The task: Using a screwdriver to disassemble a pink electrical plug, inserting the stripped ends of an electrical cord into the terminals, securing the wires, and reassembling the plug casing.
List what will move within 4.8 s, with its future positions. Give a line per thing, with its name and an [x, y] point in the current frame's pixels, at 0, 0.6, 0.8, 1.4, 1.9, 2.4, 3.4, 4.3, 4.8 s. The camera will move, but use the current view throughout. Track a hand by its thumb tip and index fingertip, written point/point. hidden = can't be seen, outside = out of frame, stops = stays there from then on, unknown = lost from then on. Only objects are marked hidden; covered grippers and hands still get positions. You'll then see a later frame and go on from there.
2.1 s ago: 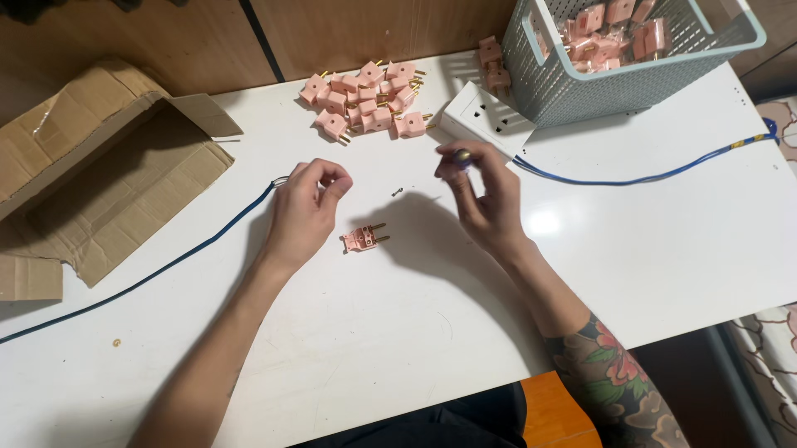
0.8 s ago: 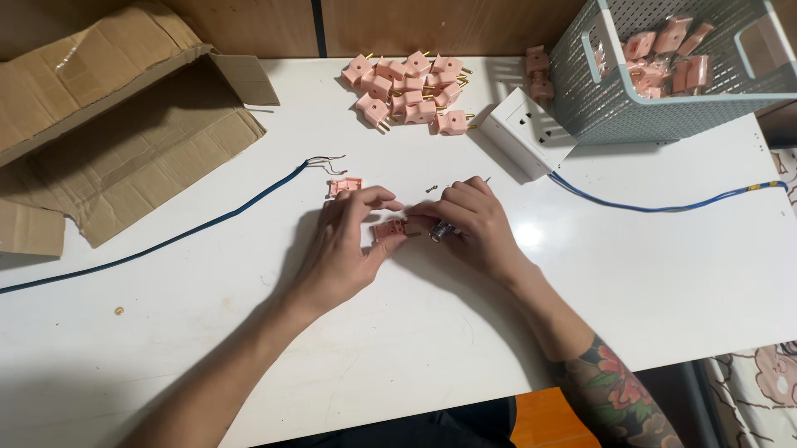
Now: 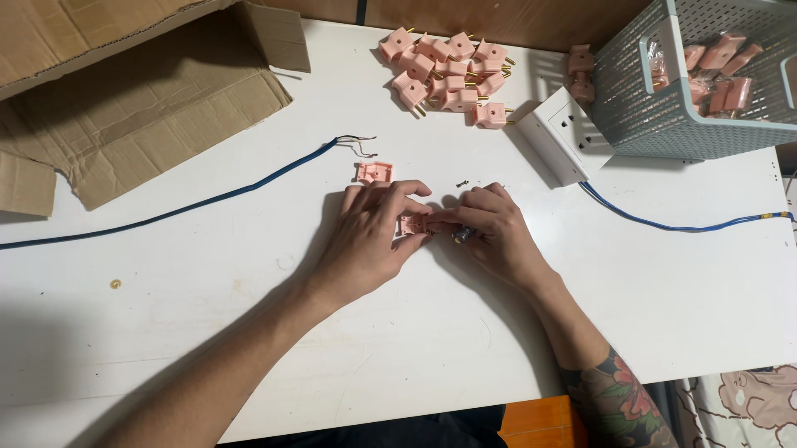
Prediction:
clear-handled screwdriver: [464, 233] [462, 229] [500, 202] [481, 211] [480, 214] [480, 215] [460, 210] stops
right hand: [439, 223]/[433, 220] [442, 227]/[435, 215] [492, 213]/[481, 181] [477, 219]/[488, 192] [474, 226]/[512, 201] [472, 228]/[511, 204] [480, 212]/[463, 190] [470, 212]/[477, 191] [463, 214]/[466, 187]

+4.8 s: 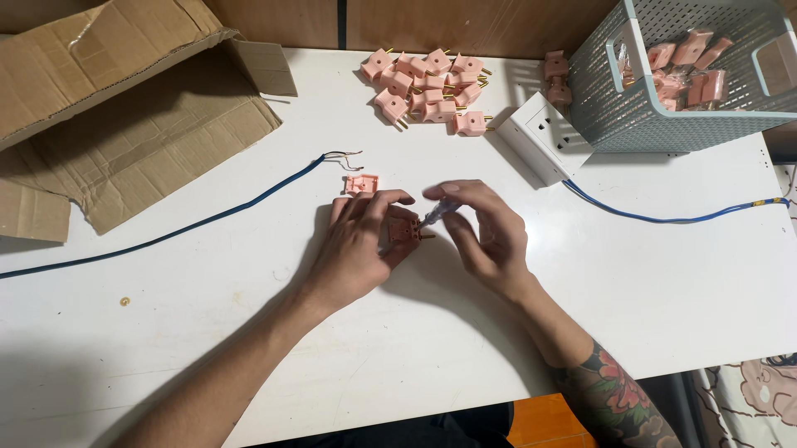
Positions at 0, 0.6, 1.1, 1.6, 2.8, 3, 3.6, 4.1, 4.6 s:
right hand: [441, 217]/[440, 191] [455, 212]/[438, 197] [436, 218]/[441, 195] [441, 218]/[432, 196] [428, 218]/[436, 197] [444, 223]/[437, 199] [439, 231]/[436, 210] [454, 211]/[469, 187] [446, 215]/[461, 188]

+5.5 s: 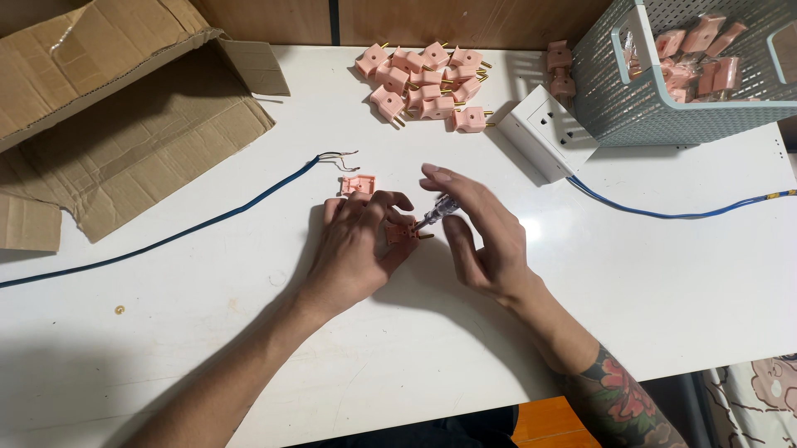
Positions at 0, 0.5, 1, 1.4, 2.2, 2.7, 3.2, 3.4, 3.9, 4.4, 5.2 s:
clear-handled screwdriver: [438, 210] [440, 216] [440, 215] [436, 200] [438, 213] [437, 215] [447, 210] [462, 200] [502, 163] [462, 202] [456, 194]
pink plug cover: [357, 185] [357, 185] [357, 185] [357, 185] [357, 185] [357, 185] [357, 185] [357, 185] [359, 188] [390, 204] [406, 232]
left hand: [410, 244]/[409, 212] [412, 243]/[409, 211] [413, 242]/[410, 210] [412, 240]/[408, 209] [411, 243]/[410, 211] [412, 244]/[409, 215] [404, 248]/[405, 210] [407, 248]/[407, 213] [364, 205]/[365, 174] [396, 218]/[378, 186] [397, 258]/[390, 207]
right hand: [455, 215]/[436, 177] [438, 221]/[441, 185] [432, 215]/[439, 192] [432, 219]/[460, 174] [426, 216]/[436, 189] [446, 229]/[436, 184] [443, 217]/[462, 174] [468, 199]/[494, 164] [509, 162]/[536, 141] [419, 226]/[417, 197] [425, 250]/[423, 218]

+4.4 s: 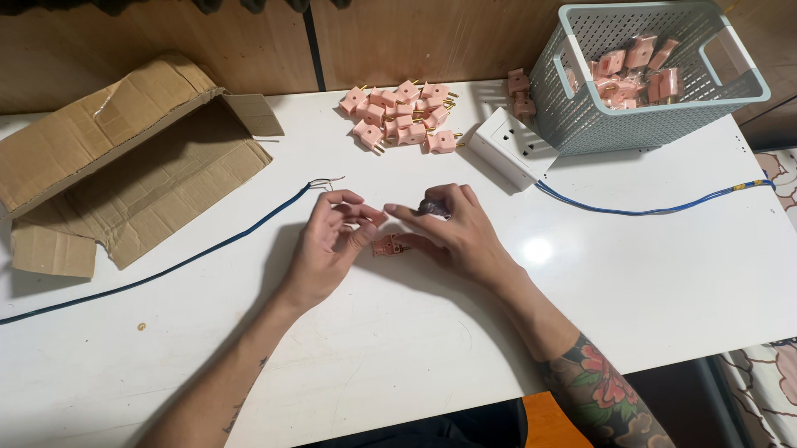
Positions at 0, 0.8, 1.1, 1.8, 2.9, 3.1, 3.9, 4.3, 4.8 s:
clear-handled screwdriver: [433, 209] [431, 205] [428, 204] [455, 177] [454, 179] [458, 173] [416, 204] [421, 200] [437, 190]
pink plug cover: [372, 218] [391, 242] [391, 243] [389, 243] [389, 243] [389, 243] [385, 246] [389, 242] [392, 244]
left hand: [377, 228]/[360, 202] [382, 265]/[373, 220] [379, 263]/[373, 223] [383, 263]/[381, 227] [388, 256]/[383, 226] [388, 256]/[383, 226] [391, 255]/[383, 233] [389, 257]/[383, 231] [390, 255]/[396, 238]
right hand: [398, 234]/[392, 208] [407, 257]/[404, 228] [404, 261]/[404, 228] [432, 213]/[426, 188] [430, 206]/[433, 198] [433, 207]/[438, 198] [400, 242]/[401, 237] [401, 236]/[401, 226] [415, 216]/[411, 208]

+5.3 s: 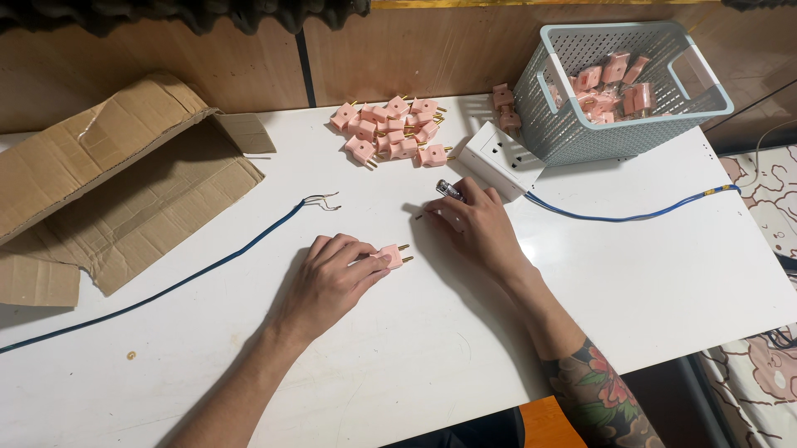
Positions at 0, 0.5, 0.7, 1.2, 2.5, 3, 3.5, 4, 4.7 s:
clear-handled screwdriver: [450, 192] [440, 194] [440, 194] [443, 190] [428, 191] [423, 189] [440, 211] [428, 218] [427, 226]
pink plug base with brass prongs: [390, 259] [389, 258] [391, 258] [373, 227] [362, 220] [358, 222] [379, 234] [373, 243] [358, 226]
pink plug cover: [387, 256] [388, 256] [390, 256] [371, 226] [360, 220] [357, 223] [375, 232] [369, 241] [355, 227]
left hand: [383, 269]/[379, 270] [384, 266]/[384, 254] [385, 268]/[388, 259] [369, 238]/[367, 233] [347, 224]/[354, 225] [344, 219]/[354, 227] [368, 226]/[378, 240] [363, 237]/[377, 248] [346, 223]/[358, 235]
right hand: [432, 217]/[431, 208] [420, 222]/[425, 214] [420, 223]/[426, 215] [425, 214]/[426, 209] [408, 215]/[412, 209] [409, 215]/[411, 205] [403, 236]/[402, 234] [393, 243]/[393, 241] [389, 248]/[388, 242]

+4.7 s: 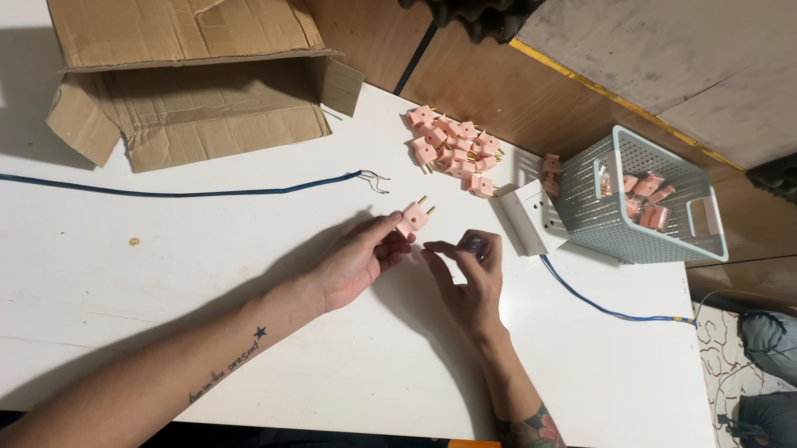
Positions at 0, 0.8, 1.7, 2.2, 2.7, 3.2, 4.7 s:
clear-handled screwdriver: [474, 246] [427, 242] [474, 238] [484, 243] [485, 252] [467, 260] [464, 260]
pink plug base with brass prongs: [415, 219] [410, 211] [431, 233] [439, 243] [421, 224] [415, 219] [415, 215]
pink plug cover: [412, 219] [409, 211] [429, 231] [437, 243] [420, 225] [413, 220] [414, 216]
left hand: [404, 211]/[407, 227] [399, 209]/[406, 220] [421, 229]/[423, 242] [430, 243]/[430, 251] [407, 221]/[411, 233] [400, 215]/[400, 228] [404, 214]/[402, 224]
right hand: [429, 251]/[432, 245] [387, 261]/[394, 257] [430, 245]/[438, 243] [431, 251]/[462, 239] [479, 254]/[483, 237] [472, 278]/[487, 276] [459, 272]/[478, 273]

